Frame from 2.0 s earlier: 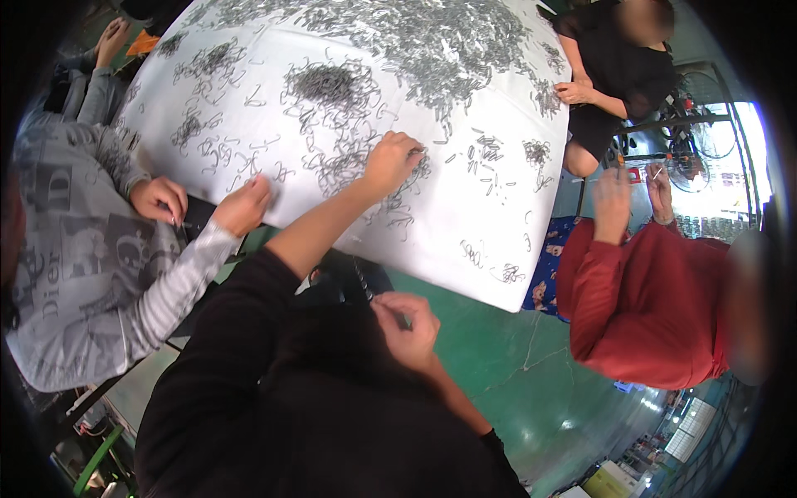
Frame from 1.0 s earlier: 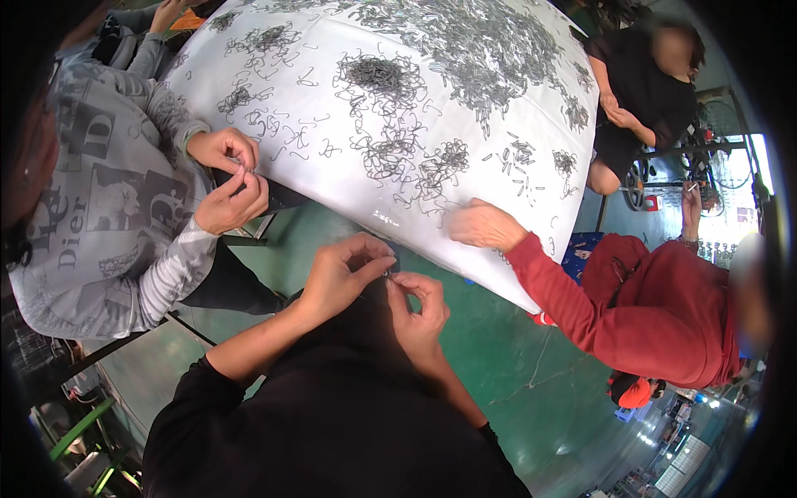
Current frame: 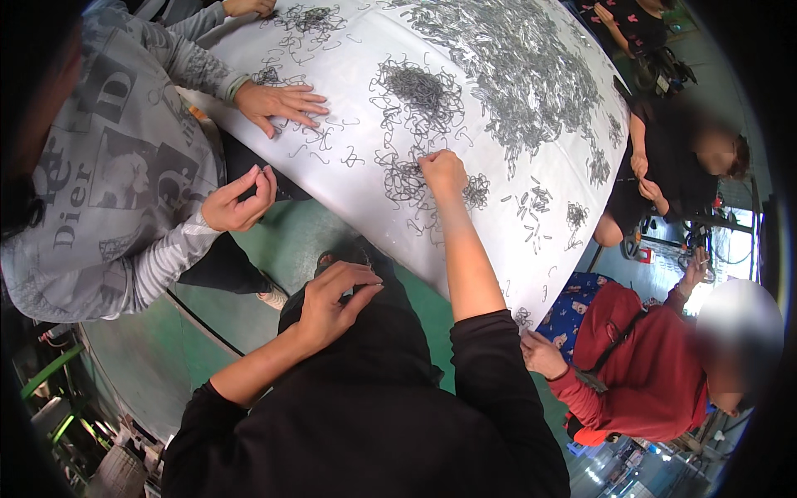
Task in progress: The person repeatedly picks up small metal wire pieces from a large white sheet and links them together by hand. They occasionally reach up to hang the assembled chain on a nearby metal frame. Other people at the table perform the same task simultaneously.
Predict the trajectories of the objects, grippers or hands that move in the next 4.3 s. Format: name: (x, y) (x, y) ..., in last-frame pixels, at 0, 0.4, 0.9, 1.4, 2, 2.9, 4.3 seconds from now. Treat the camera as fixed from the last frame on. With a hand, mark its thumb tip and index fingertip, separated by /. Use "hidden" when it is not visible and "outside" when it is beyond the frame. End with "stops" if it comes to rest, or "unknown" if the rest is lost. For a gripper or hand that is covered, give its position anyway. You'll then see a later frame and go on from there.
chain of linked metal hooks and clips: (370, 265) (371, 275) (381, 296) (399, 298) (423, 287) (396, 300) (372, 247)
curved wire hook: hidden (433, 164) (388, 303) hidden hidden hidden hidden
left hand: (376, 288)/(374, 280) (372, 283)/(370, 273) (375, 294)/(380, 283) (411, 242)/(416, 229) (496, 172)/(499, 167) (393, 290)/(394, 283) (386, 284)/(387, 273)
right hand: (422, 160)/(428, 162) (440, 165)/(443, 163) (401, 299)/(416, 288) (413, 316)/(431, 322) (415, 318)/(430, 324) (397, 304)/(409, 309) (424, 140)/(423, 135)

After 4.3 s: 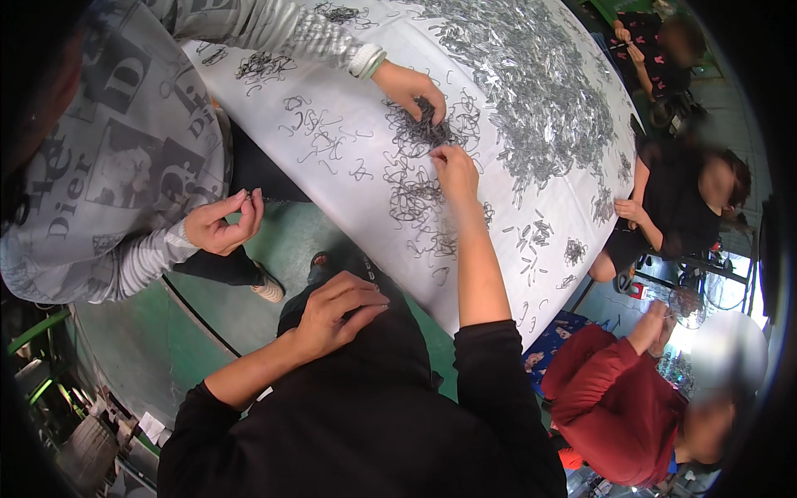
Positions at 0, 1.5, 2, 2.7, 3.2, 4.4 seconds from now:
chain of linked metal hooks and clips: (370, 270) (378, 289) (383, 292) (385, 305) stops
curved wire hook: hidden (453, 176) (451, 174) (400, 304) hidden hidden
left hand: (380, 309)/(382, 299) (386, 317)/(390, 308) (384, 308)/(387, 299) (377, 305)/(384, 295) (418, 237)/(427, 226) (465, 158)/(466, 149)
right hand: (434, 160)/(435, 154) (458, 165)/(462, 168) (454, 170)/(458, 166) (402, 311)/(397, 309) (402, 324)/(404, 321) (381, 324)/(390, 322)

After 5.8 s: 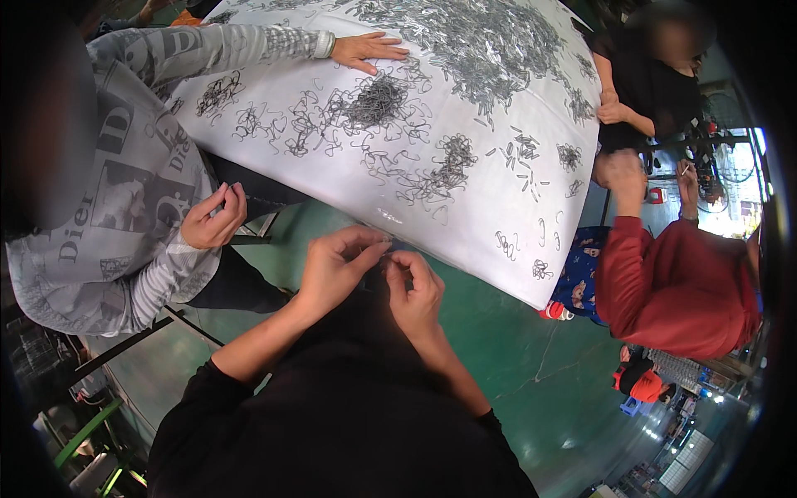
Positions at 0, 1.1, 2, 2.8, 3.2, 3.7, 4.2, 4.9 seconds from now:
chain of linked metal hooks and clips: (387, 255) (362, 228) (395, 253) (418, 243) (411, 243) (397, 263) (386, 241) (377, 213)
left hand: (380, 248)/(381, 240) (370, 250)/(370, 240) (384, 257)/(392, 240) (473, 129)/(476, 127) (435, 169)/(434, 164) (390, 255)/(392, 246) (379, 253)/(380, 242) (391, 248)/(393, 235)
right hand: (389, 261)/(394, 258) (422, 151)/(425, 152) (407, 253)/(426, 251) (412, 271)/(433, 275) (404, 268)/(425, 270) (397, 270)/(413, 272) (404, 233)/(415, 226) (414, 125)/(418, 111)

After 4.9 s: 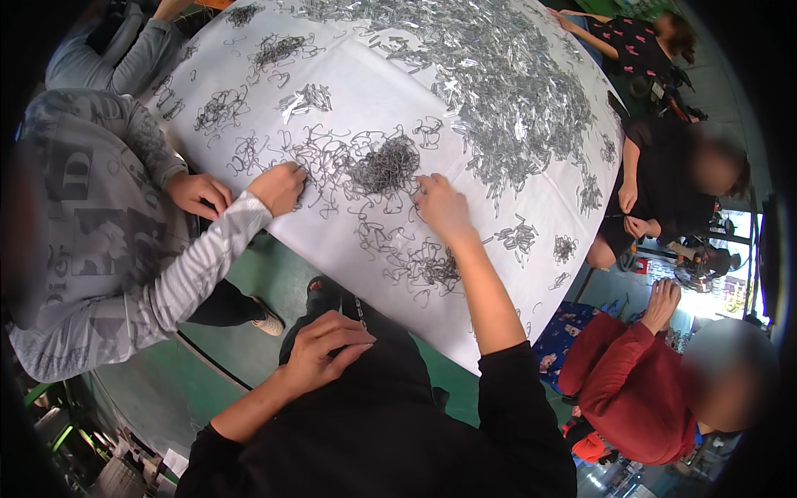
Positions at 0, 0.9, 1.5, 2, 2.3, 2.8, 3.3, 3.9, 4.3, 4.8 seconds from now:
chain of linked metal hooks and clips: (360, 311) (349, 326) (349, 353) (354, 352) (379, 340) (371, 341) (356, 358) (355, 356) (355, 332) (343, 331)
curved wire hook: hidden (445, 216) (355, 355) hidden hidden hidden hidden hidden hidden hidden
small flat metal clip: hidden hidden hidden hidden hidden (473, 188) (359, 342) hidden hidden hidden
left hand: (366, 347)/(370, 340) (349, 342)/(352, 336) (342, 353)/(347, 344) (440, 225)/(447, 218) (488, 206)/(493, 202) (470, 197)/(472, 187) (354, 346)/(355, 338) (348, 358)/(350, 354) stops
right hand: (418, 190)/(426, 174) (445, 215)/(453, 207) (364, 359)/(377, 355) (354, 374)/(367, 385) (368, 378)/(377, 376) (363, 370)/(370, 373) (356, 365)/(367, 377) (356, 362)/(366, 368) (424, 212)/(428, 213) (431, 199)/(435, 203)

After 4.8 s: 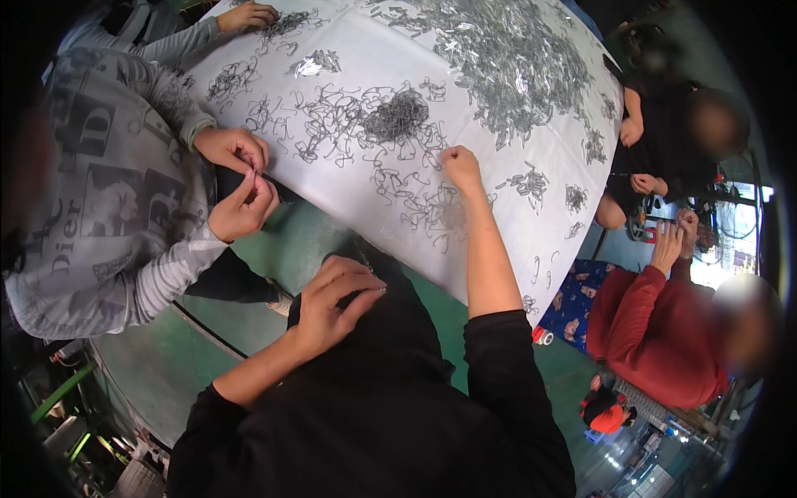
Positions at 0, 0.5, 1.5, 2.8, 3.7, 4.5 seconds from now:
chain of linked metal hooks and clips: (366, 263) (372, 266) (373, 272) (362, 266) (357, 275) (347, 244)
curved wire hook: (443, 153) (454, 184) hidden hidden hidden hidden
curved wire hook: hidden hidden hidden hidden (443, 166) (369, 331)
left hand: (378, 292)/(377, 282) (366, 301)/(366, 293) (407, 191)/(411, 176) (382, 263)/(385, 255) (356, 327)/(356, 323) (350, 337)/(344, 328)
right hand: (442, 152)/(445, 157) (455, 181)/(459, 179) (393, 306)/(411, 314) (378, 302)/(393, 310) (443, 167)/(446, 168) (381, 330)/(381, 314)

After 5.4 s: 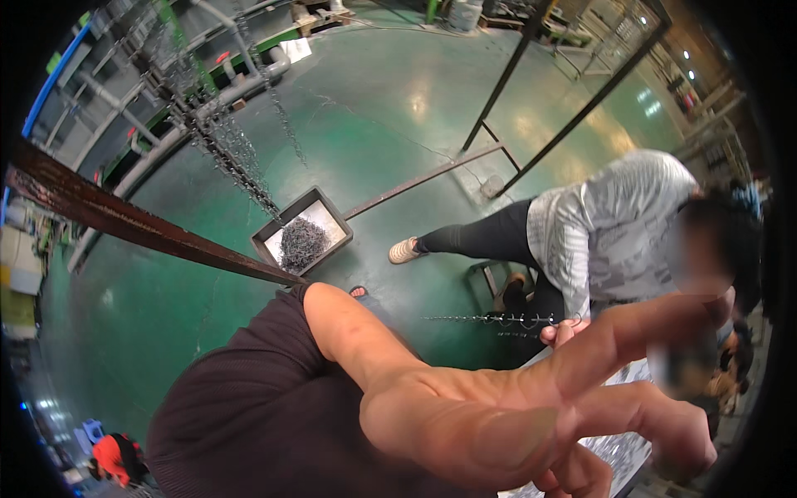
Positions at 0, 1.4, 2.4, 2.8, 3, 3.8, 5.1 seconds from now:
chain of linked metal hooks and clips: (504, 319) (289, 32) (256, 86) hidden hidden hidden hidden
short metal hook chain: hidden hidden hidden hidden hidden (337, 197) (536, 490)
left hand: (557, 379)/(698, 280) (319, 241)/(325, 231) (315, 251)/(320, 244) (312, 267)/(317, 261) (307, 272)/(311, 268) (347, 260)/(353, 255) (536, 447)/(536, 448)

